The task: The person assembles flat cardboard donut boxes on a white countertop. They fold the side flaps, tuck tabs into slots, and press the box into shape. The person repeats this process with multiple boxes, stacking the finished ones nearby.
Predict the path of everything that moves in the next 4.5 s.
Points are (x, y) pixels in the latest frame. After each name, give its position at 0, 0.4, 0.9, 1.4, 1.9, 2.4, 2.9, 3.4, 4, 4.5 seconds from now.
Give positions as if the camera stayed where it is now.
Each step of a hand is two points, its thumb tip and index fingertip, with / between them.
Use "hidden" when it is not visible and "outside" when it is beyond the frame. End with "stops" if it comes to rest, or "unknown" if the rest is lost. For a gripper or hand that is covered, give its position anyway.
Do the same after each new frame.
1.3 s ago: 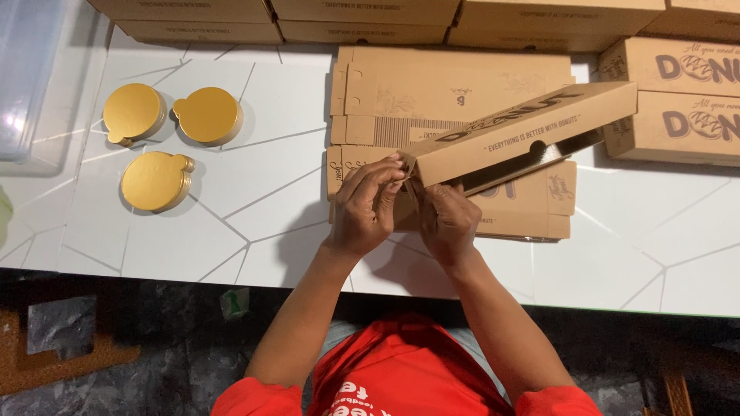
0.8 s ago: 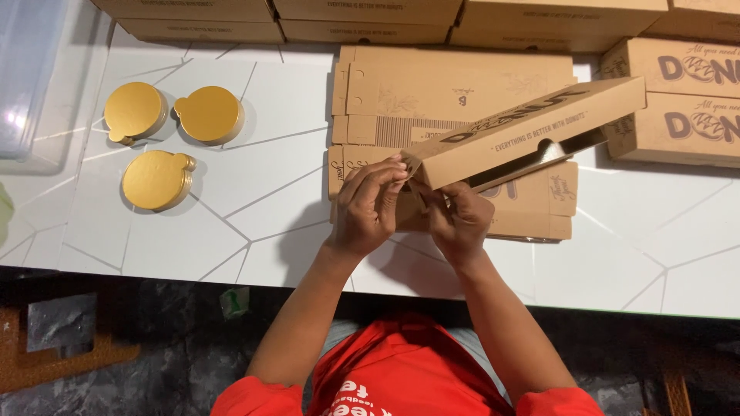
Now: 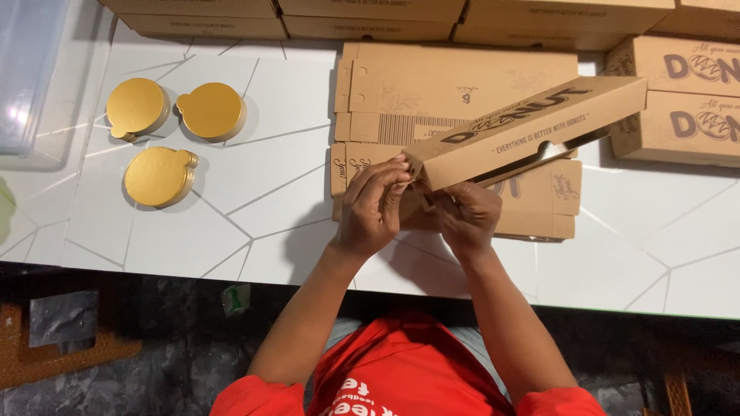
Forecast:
brown cardboard donut box: (523, 139) (524, 139) (525, 134) (523, 132) (519, 131) (477, 161) (486, 161) stops
left hand: (404, 180)/(410, 180) (403, 181)/(409, 181) (415, 185)/(418, 180) (420, 186)/(421, 176) (424, 177)/(414, 169) (365, 162)/(364, 107) (378, 175)/(395, 139) (380, 168)/(394, 141) (406, 173)/(403, 155) (412, 195)/(402, 154)
right hand: (432, 184)/(429, 196) (438, 188)/(432, 194) (434, 186)/(441, 191) (438, 183)/(439, 188) (459, 157)/(461, 186) (499, 177)/(498, 187) (605, 176)/(600, 141) (605, 187)/(608, 140) (586, 192)/(593, 151) (580, 196)/(604, 138)

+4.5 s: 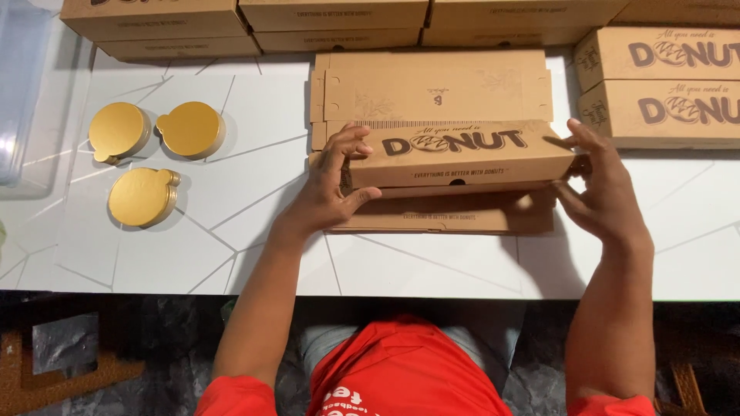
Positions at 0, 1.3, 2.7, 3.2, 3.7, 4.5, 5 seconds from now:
brown cardboard donut box: (457, 156) (442, 157) (438, 162) (437, 160) (441, 133) (452, 124) (463, 132)
left hand: (383, 195)/(369, 155) (338, 184)/(354, 171) (381, 198)/(391, 134) (383, 197)/(392, 134) (385, 173)/(379, 122) (382, 178)/(366, 116) (385, 189)/(361, 120)
right hand: (553, 185)/(568, 127) (532, 205)/(543, 167) (399, 192)/(399, 145) (501, 195)/(509, 153) (509, 174)/(509, 126) (526, 156)/(560, 123) (484, 157)/(478, 154)

